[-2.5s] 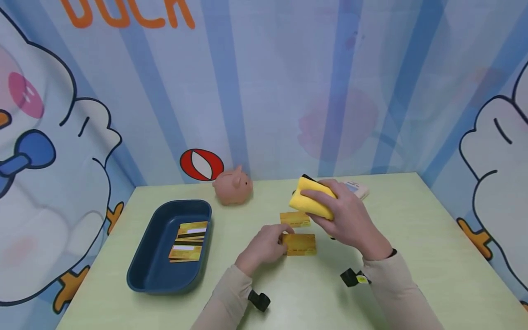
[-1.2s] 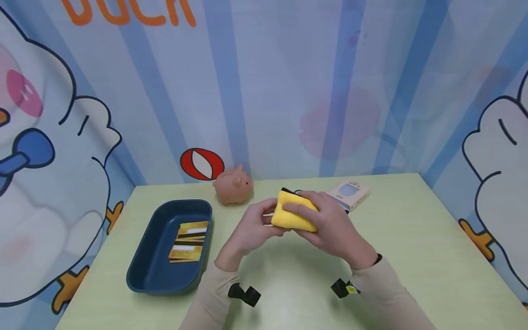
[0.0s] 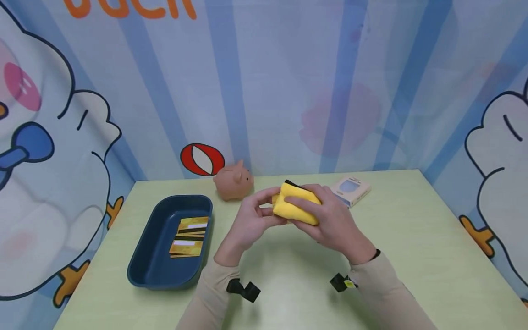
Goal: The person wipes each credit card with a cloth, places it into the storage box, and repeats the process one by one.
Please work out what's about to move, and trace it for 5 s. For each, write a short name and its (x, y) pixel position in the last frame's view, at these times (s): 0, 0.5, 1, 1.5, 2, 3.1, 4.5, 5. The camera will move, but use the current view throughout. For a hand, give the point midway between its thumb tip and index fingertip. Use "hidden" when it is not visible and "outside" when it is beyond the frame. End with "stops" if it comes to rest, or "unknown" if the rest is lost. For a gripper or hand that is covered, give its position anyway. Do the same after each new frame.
yellow cloth with black trim: (298, 204) (304, 201) (312, 197) (314, 195) (318, 192) (319, 193) (306, 200) (297, 206)
left hand: (283, 200) (277, 196) (270, 192) (268, 192) (269, 195) (271, 197) (279, 196) (290, 202)
right hand: (287, 209) (293, 205) (299, 201) (302, 199) (305, 196) (305, 197) (295, 205) (285, 212)

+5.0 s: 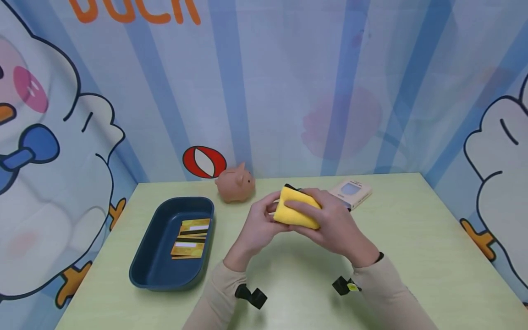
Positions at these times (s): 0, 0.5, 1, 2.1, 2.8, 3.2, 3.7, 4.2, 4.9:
yellow cloth with black trim: (298, 208) (295, 212) (298, 210) (310, 203) stops
gold credit card: hidden hidden hidden (266, 203) (206, 209) (179, 219) (171, 254) (180, 268) (182, 270)
left hand: (291, 204) (292, 208) (290, 207) (263, 200) (207, 203) (183, 210) (177, 239) (184, 250) (186, 249)
right hand: (286, 213) (284, 216) (288, 214) (298, 209) stops

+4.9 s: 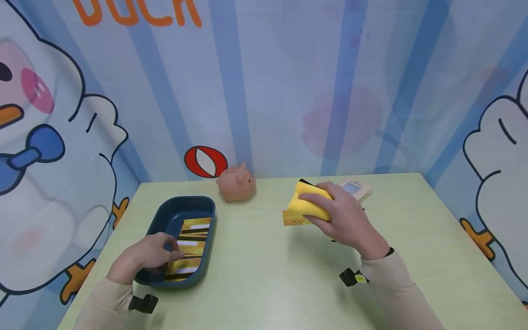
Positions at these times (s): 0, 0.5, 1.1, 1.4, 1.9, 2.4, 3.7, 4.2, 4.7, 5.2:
yellow cloth with black trim: (312, 201) (313, 200) (315, 197) (315, 196) (315, 197) (315, 197) (314, 198) (313, 199) (312, 199) (297, 208)
gold credit card: (296, 218) (296, 218) (296, 218) (296, 218) (296, 218) (298, 218) (297, 221) (295, 217) (287, 207) hidden
left hand: (187, 247) (207, 222) (264, 215) (272, 216) (284, 211) (287, 210) (288, 214) (285, 210) (281, 200) (284, 206)
right hand: (299, 205) (301, 204) (302, 202) (302, 201) (303, 202) (302, 202) (302, 203) (301, 203) (300, 204) (287, 211)

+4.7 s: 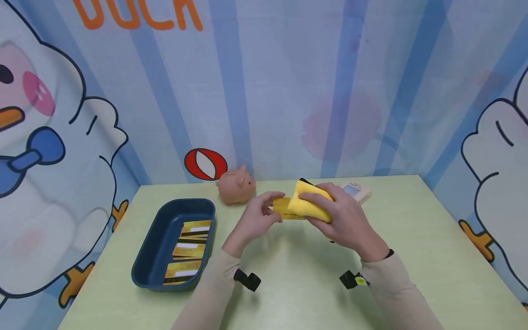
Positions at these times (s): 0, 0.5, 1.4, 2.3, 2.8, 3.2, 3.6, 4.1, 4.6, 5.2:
yellow cloth with black trim: (312, 201) (297, 209) (295, 210) (307, 203) (313, 199) (317, 197) stops
gold credit card: (288, 209) hidden hidden (278, 204) (277, 202) (279, 201) (280, 202) (278, 204) (276, 203) (276, 201)
left hand: (282, 202) (284, 208) (287, 207) (273, 197) stops
right hand: (300, 205) (287, 213) (284, 214) (295, 207) (301, 205) (304, 202) stops

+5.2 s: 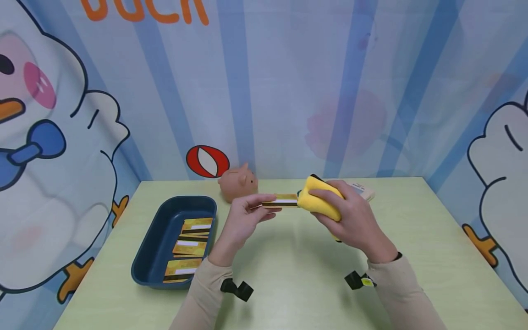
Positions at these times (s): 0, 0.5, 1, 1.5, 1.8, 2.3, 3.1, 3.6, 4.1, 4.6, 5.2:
yellow cloth with black trim: (321, 198) (320, 199) (309, 205) (294, 214) (292, 211) (289, 212) (303, 212) (313, 212) (333, 222) (346, 231) (363, 238)
gold credit card: (280, 201) (279, 201) (281, 205) hidden hidden hidden (270, 213) (247, 206) (201, 210) (180, 238) (184, 259)
left hand: (273, 198) (273, 200) (276, 200) (286, 207) (286, 207) (285, 207) (267, 206) (243, 203) (201, 203) (183, 227) (186, 247)
right hand: (308, 202) (307, 202) (297, 209) (284, 217) (282, 215) (282, 215) (290, 215) (301, 215) (318, 220) (330, 225) (344, 227)

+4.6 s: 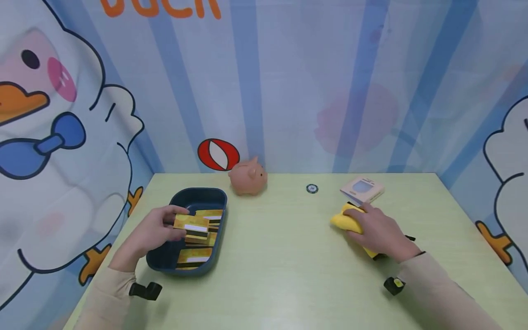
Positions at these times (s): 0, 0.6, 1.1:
yellow cloth with black trim: (355, 225) (372, 233) (374, 242)
gold credit card: (191, 228) (196, 249) (196, 255)
left hand: (194, 218) (198, 237) (199, 242)
right hand: (338, 220) (353, 222) (356, 220)

